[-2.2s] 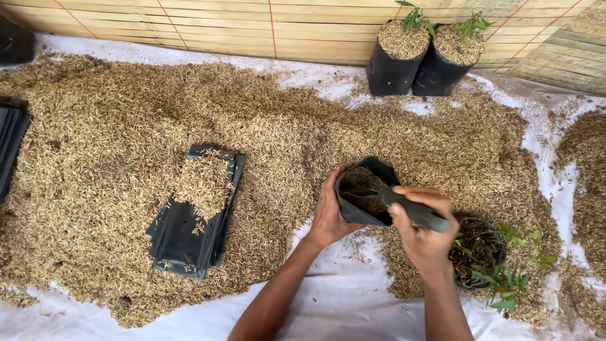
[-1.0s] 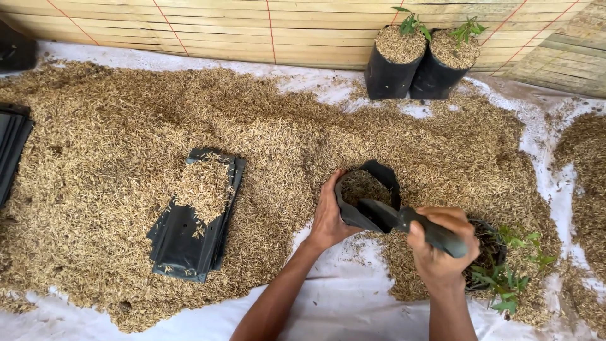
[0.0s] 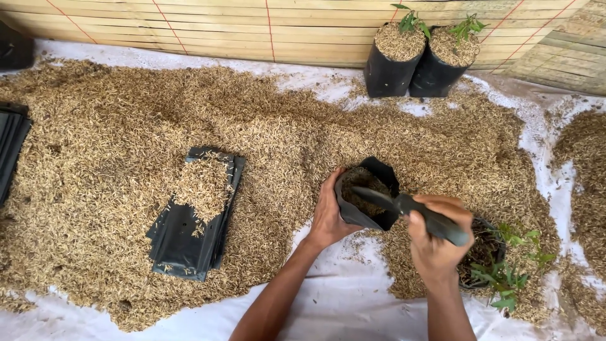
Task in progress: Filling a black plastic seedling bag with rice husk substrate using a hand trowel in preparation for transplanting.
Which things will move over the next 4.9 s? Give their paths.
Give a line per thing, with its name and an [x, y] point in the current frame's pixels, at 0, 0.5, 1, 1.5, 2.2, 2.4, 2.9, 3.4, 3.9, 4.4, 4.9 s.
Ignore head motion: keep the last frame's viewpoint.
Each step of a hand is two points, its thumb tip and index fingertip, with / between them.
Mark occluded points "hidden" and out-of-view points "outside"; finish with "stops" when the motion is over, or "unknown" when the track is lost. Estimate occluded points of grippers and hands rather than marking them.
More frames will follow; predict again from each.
dark hand trowel: [401, 204] [419, 216] [425, 208] [415, 196] [417, 199] [412, 193] [409, 185] [398, 192] [403, 199] [410, 194] [414, 199]
right hand: [411, 213]/[433, 204] [432, 206]/[449, 207] [436, 193]/[459, 199] [429, 193]/[447, 195] [426, 192]/[442, 194] [419, 191]/[436, 189] [420, 189]/[432, 183] [409, 198]/[419, 189] [416, 201]/[425, 194] [427, 191]/[438, 185] [436, 198]/[446, 194]

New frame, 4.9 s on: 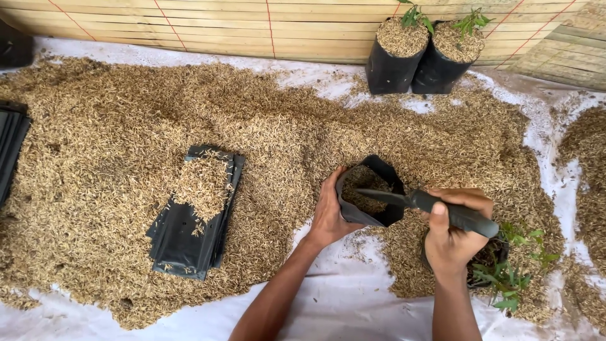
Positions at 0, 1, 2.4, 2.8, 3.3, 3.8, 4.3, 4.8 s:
dark hand trowel: [417, 200] [414, 193] [479, 133] [458, 105] [430, 120] [431, 117] [447, 147] [399, 197]
left hand: [369, 224]/[343, 169] [371, 226]/[340, 168] [388, 214]/[379, 202] [389, 221]/[381, 217] [367, 207]/[358, 174] [333, 200]/[352, 167] [331, 199]/[348, 170] [333, 199]/[346, 168]
right hand: [439, 199]/[449, 195] [418, 193]/[437, 185] [515, 133]/[527, 139] [477, 110]/[480, 109] [449, 123]/[448, 122] [444, 121]/[453, 116] [470, 153]/[473, 139] [425, 195]/[432, 187]

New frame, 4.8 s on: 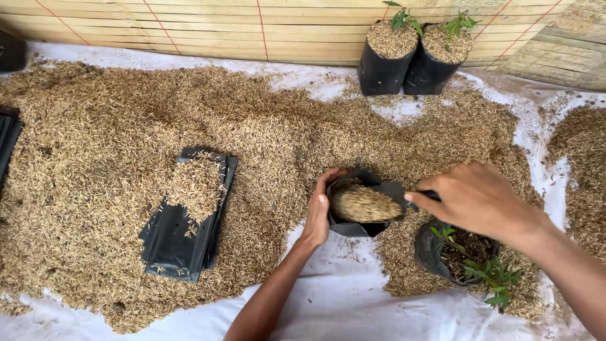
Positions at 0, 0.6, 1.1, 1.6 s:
dark hand trowel: [390, 197] [422, 135] [419, 111] [369, 106]
right hand: [415, 195]/[423, 188] [450, 130]/[471, 121] [442, 116]/[445, 116] [382, 111]/[380, 105]

